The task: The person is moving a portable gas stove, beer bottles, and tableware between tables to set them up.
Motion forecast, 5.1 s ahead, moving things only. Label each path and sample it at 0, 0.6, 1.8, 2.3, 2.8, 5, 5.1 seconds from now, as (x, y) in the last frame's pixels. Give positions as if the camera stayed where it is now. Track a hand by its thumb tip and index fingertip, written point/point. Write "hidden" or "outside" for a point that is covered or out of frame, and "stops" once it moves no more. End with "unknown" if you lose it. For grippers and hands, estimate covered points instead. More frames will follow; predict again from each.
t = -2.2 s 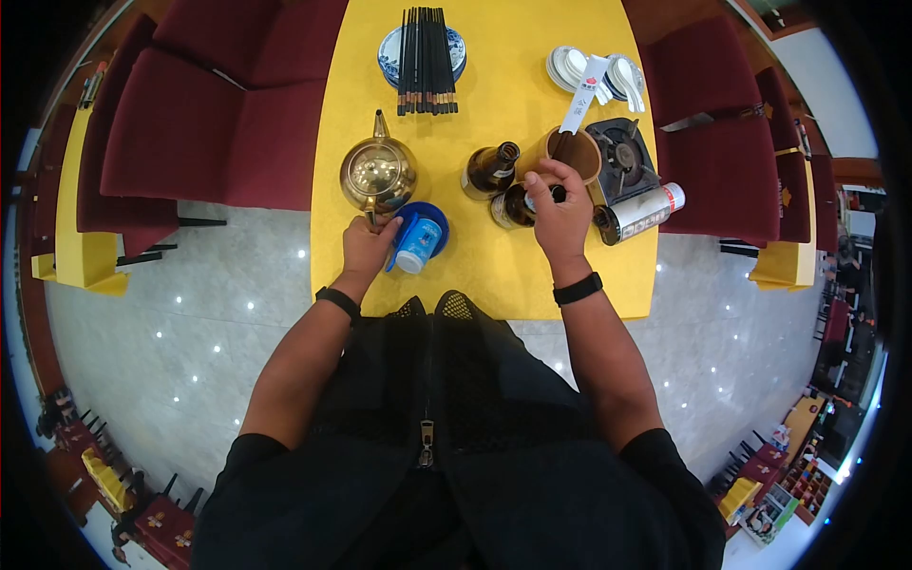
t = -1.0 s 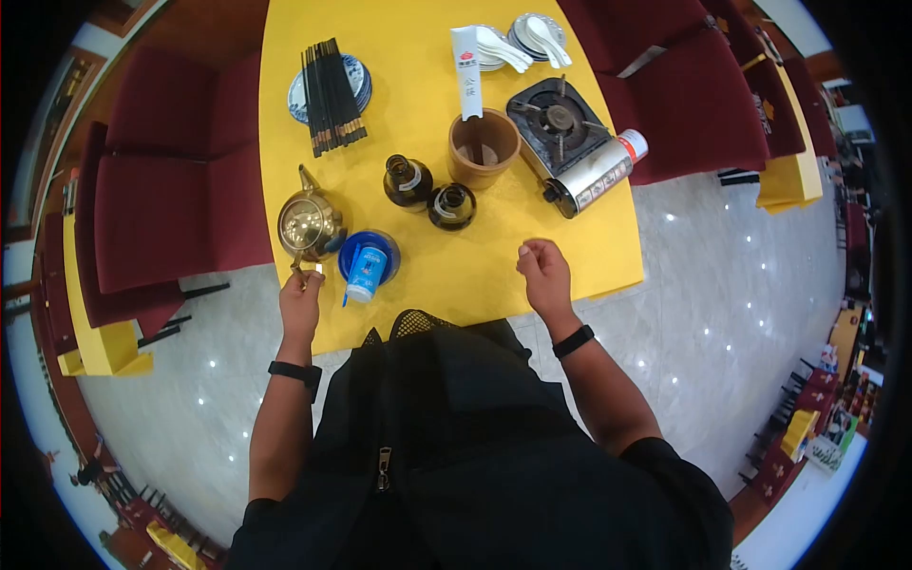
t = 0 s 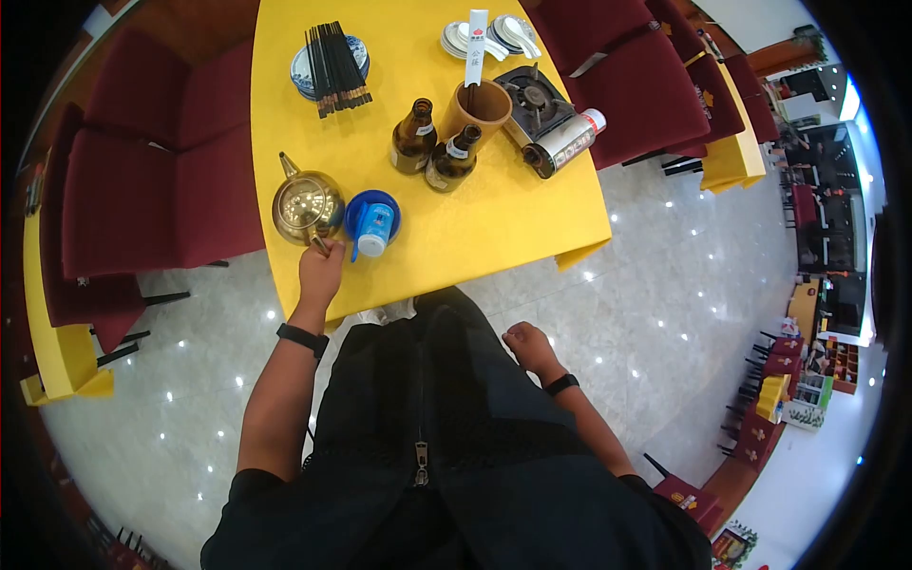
gold metal teapot: (308, 207) (313, 219) (307, 201) (313, 212) (326, 240) (455, 521) (420, 507)
blue ashtray with toothpick container: (373, 221) (378, 225) (373, 225) (377, 237) (396, 260) (450, 503) (404, 484)
bamboo holder with wrapped chopsticks: (479, 111) (479, 111) (540, 173) (528, 219) (518, 222) (390, 500) (341, 479)
left hand: (341, 243)/(340, 254) (349, 248)/(351, 261) (349, 230)/(347, 236) (349, 240)/(349, 248) (367, 267)/(367, 272) (461, 508)/(462, 504) (419, 490)/(421, 485)
right hand: (505, 335)/(511, 333) (515, 185)/(514, 184) (567, 181)/(565, 188) (557, 223)/(549, 224) (547, 220)/(532, 216) (379, 506)/(382, 504) (326, 483)/(331, 482)

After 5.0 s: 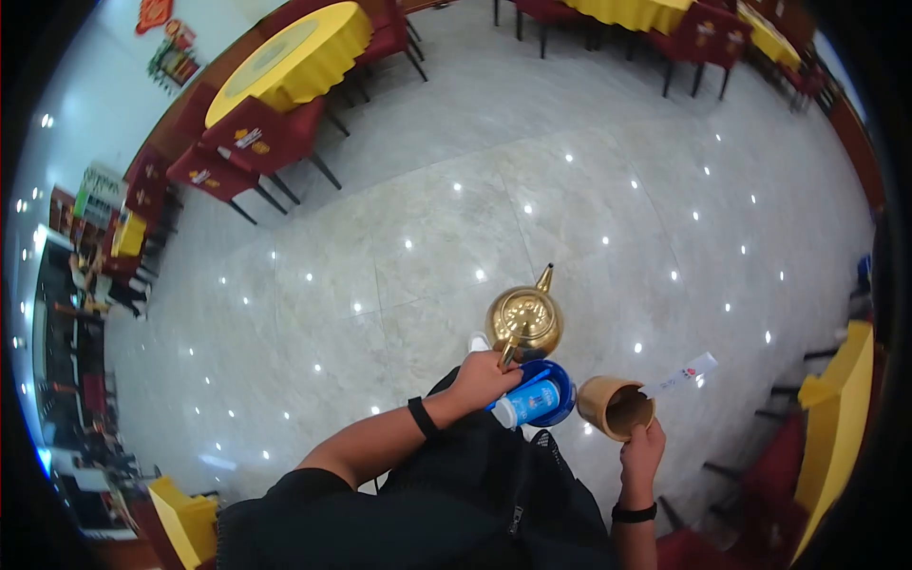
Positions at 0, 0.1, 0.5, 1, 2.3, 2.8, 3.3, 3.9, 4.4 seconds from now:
gold metal teapot: (523, 322) (587, 384) (582, 395) (564, 410) (521, 349) (531, 338) (499, 321) (460, 294) (472, 303)
blue ashtray with toothpick container: (539, 396) (591, 431) (597, 426) (585, 423) (537, 358) (548, 338) (522, 316) (490, 284) (500, 291)
bamboo holder with wrapped chopsticks: (616, 406) (654, 432) (660, 418) (644, 394) (581, 345) (599, 315) (592, 324) (583, 329) (591, 332)
left hand: (519, 374)/(514, 372) (576, 420)/(569, 420) (581, 421)/(573, 421) (571, 429)/(564, 429) (529, 366)/(525, 364) (543, 352)/(540, 352) (515, 334)/(512, 333) (484, 301)/(478, 303) (493, 310)/(490, 310)
right hand: (636, 424)/(630, 413) (674, 446)/(668, 437) (680, 430)/(675, 427) (665, 395)/(659, 395) (595, 344)/(591, 344) (611, 311)/(604, 308) (605, 319)/(601, 317) (597, 324)/(593, 324) (603, 326)/(600, 326)

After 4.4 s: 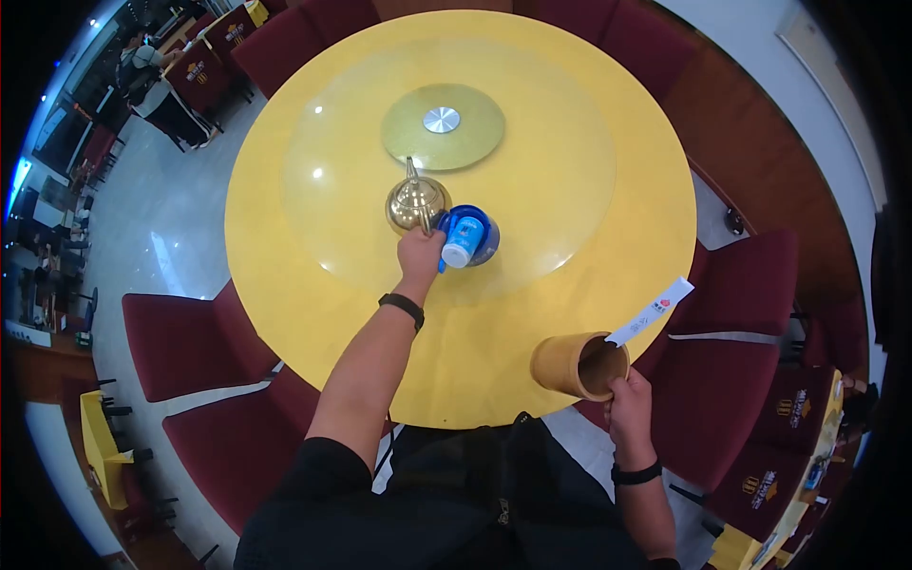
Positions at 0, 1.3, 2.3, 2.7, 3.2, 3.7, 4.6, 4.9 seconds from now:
gold metal teapot: (418, 205) (418, 173) (443, 166) (441, 158) (439, 148) (439, 148) (499, 149) (499, 150)
bamboo holder with wrapped chopsticks: (581, 365) (559, 241) (504, 204) (426, 144) (397, 181) (398, 180) (411, 178) (417, 170)
left hand: (437, 230)/(434, 239) (426, 197)/(420, 208) (478, 218)/(470, 197) (415, 219)/(411, 215) (400, 370)/(401, 368) (415, 388)/(415, 385) (425, 163)/(393, 151) (430, 165)/(395, 131)
right hand: (612, 378)/(604, 376) (588, 246)/(587, 252) (559, 188)/(560, 198) (465, 132)/(470, 146) (411, 168)/(420, 176) (436, 151)/(452, 152) (522, 157)/(525, 166) (531, 150)/(533, 156)

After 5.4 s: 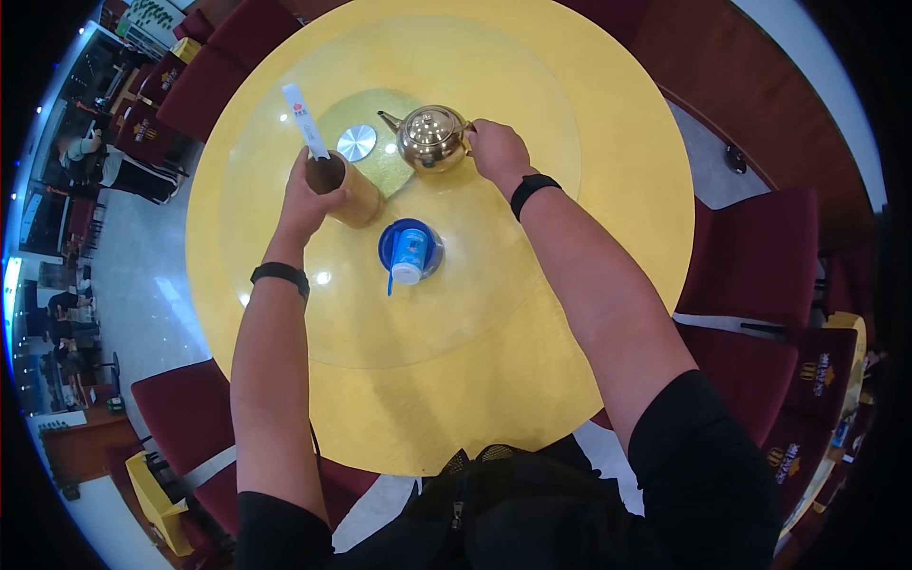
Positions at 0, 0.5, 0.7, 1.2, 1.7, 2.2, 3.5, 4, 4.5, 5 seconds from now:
gold metal teapot: (433, 138) (433, 137) (431, 136) (431, 136) (431, 136) (431, 136) (414, 137) (403, 139) (401, 150) (401, 150)
blue ashtray with toothpick container: (409, 251) (409, 251) (409, 251) (397, 244) (371, 243) (374, 232) (327, 232) stops
left hand: (347, 192)/(310, 150) (347, 185)/(313, 143) (342, 200)/(298, 166) (383, 373)/(355, 361) (400, 428)/(373, 414) (412, 440)/(385, 426) (412, 451)/(387, 438) (415, 487)/(390, 479) (431, 519)/(406, 513) outside
right hand: (467, 134)/(473, 139) (466, 153)/(482, 135) (439, 246)/(437, 205) (405, 273)/(414, 230) (375, 269)/(385, 221) (376, 259)/(387, 214) (449, 147)/(457, 141) (428, 149)/(435, 144) (453, 189)/(476, 168) (449, 540)/(449, 528)

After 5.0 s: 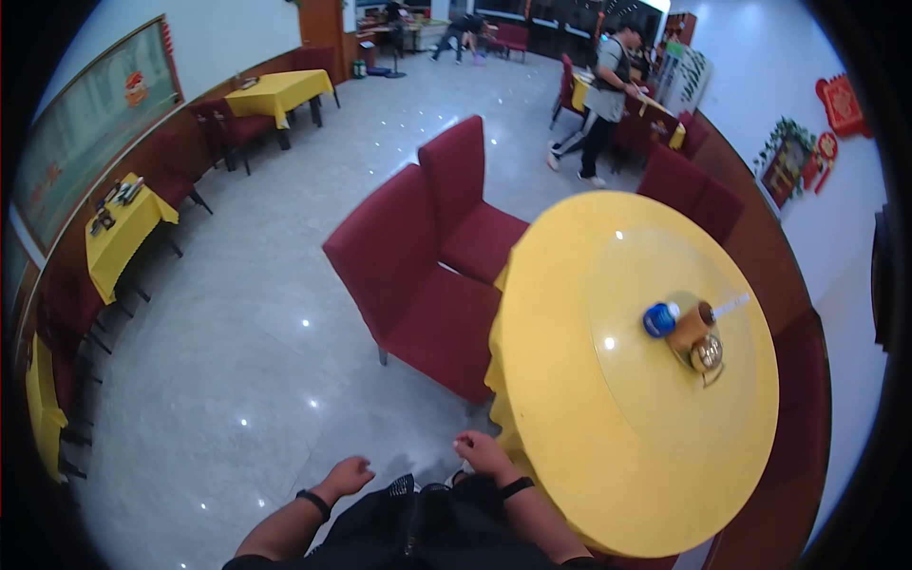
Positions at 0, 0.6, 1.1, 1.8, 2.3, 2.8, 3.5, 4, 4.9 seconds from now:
left hand: (374, 475)/(367, 465) (331, 477)/(329, 483) (328, 501)/(325, 506) (196, 372)/(201, 376) (189, 375)/(194, 381) (189, 373)/(192, 378) (128, 293)/(130, 297) (111, 272)/(112, 277) (104, 210)/(98, 209)
right hand: (455, 444)/(458, 441) (407, 408)/(414, 401) (294, 341)/(295, 334) (311, 322)/(320, 324) (264, 283)/(275, 281) (187, 267)/(192, 267) (187, 250)/(191, 253) (164, 210)/(167, 212) (139, 202)/(142, 206)

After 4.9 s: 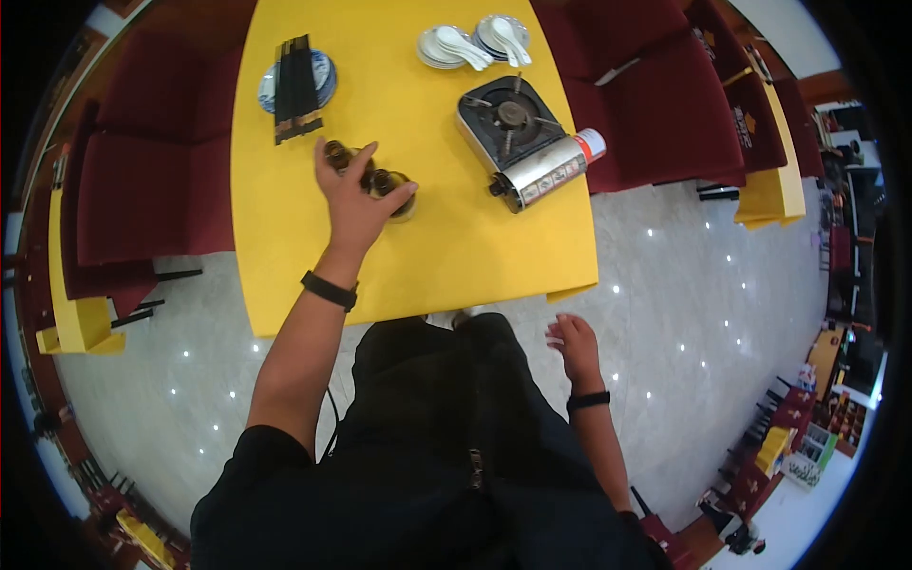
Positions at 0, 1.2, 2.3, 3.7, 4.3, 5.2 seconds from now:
pair of brown beer bottles: (375, 182) (392, 190) (378, 345) (636, 417) (590, 547) outside
portable gas stove with canister: (523, 138) (521, 138) (540, 414) (492, 487) (435, 552) outside
left hand: (408, 187)/(375, 148) (385, 182)/(383, 160) (389, 345)/(403, 325) (649, 426)/(652, 435) (597, 559)/(598, 564) outside
right hand: (563, 316)/(556, 316) (546, 165)/(545, 161) (537, 443)/(538, 420) (476, 484)/(477, 482) (421, 555)/(423, 547) outside

